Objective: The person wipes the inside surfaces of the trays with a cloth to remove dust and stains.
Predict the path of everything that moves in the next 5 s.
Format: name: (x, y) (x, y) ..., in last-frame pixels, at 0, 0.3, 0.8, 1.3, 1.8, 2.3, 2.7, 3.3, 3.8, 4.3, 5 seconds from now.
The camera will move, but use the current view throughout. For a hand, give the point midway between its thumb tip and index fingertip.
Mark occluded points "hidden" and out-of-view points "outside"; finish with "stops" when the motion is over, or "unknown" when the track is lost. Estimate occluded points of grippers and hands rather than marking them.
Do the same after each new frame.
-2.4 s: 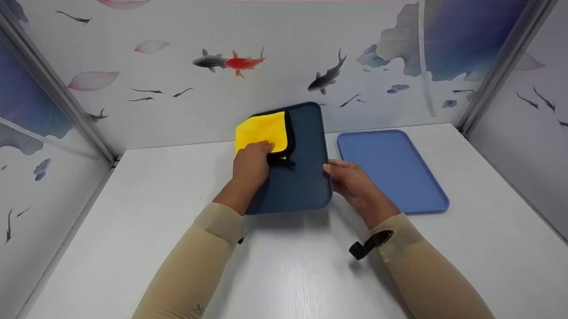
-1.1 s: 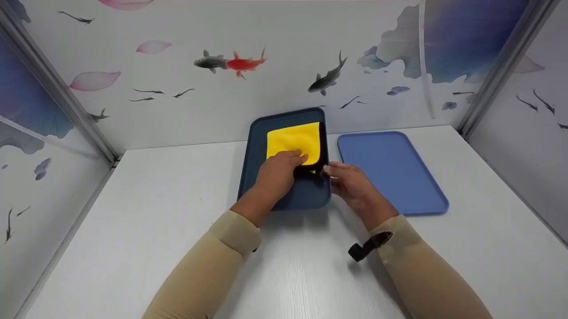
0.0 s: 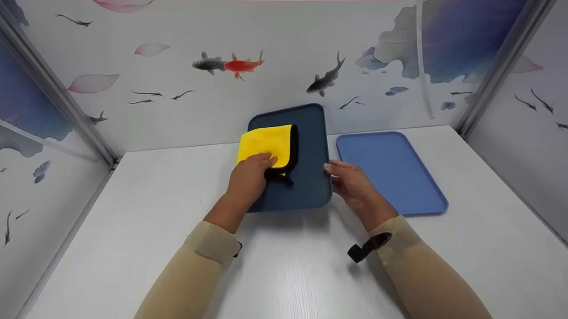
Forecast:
dark blue tray: (286, 159) (289, 156) (291, 153) (290, 153) (291, 151) (294, 151) (296, 149) (295, 150) (295, 149) (289, 154) (287, 154)
yellow cloth with black trim: (268, 150) (270, 153) (276, 159) (292, 167) (300, 172) (289, 176) (278, 175) (263, 173) (254, 168) (250, 165) (257, 160)
left hand: (274, 163) (275, 168) (283, 175) (300, 185) (311, 193) (296, 195) (285, 194) (267, 191) (262, 184) (258, 178) (268, 176)

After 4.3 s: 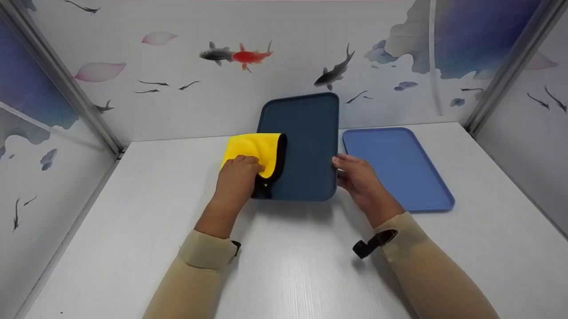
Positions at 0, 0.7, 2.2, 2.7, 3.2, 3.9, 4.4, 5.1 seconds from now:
dark blue tray: (296, 147) (293, 147) (295, 148) (296, 148) (295, 149) (295, 152) (296, 161) (296, 169)
yellow cloth with black trim: (256, 158) (263, 153) (301, 169) (287, 172) (270, 173) (250, 172) (247, 172) (244, 171)
left hand: (264, 171) (274, 169) (309, 189) (293, 192) (274, 194) (254, 190) (245, 176) (240, 174)
right hand: (338, 158) (334, 158) (336, 157) (336, 157) (338, 158) (336, 160) (336, 164) (335, 170)

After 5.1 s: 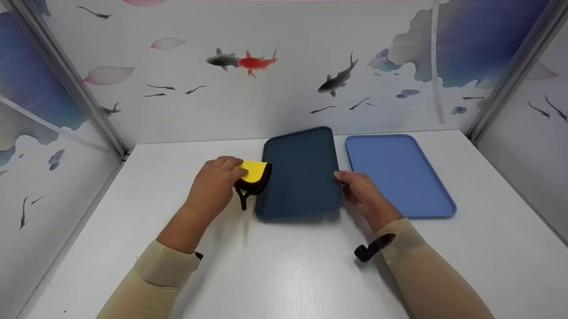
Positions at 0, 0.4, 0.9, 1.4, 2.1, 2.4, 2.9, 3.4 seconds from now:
yellow cloth with black trim: (248, 175) (249, 176) (250, 179) (247, 174) (226, 155) (226, 161) (220, 172) (220, 175)
left hand: (244, 177) (245, 178) (245, 179) (242, 174) (223, 152) (223, 158) (226, 183) (228, 194)
right hand: (337, 175) (339, 179) (342, 188) (339, 190) (342, 183) stops

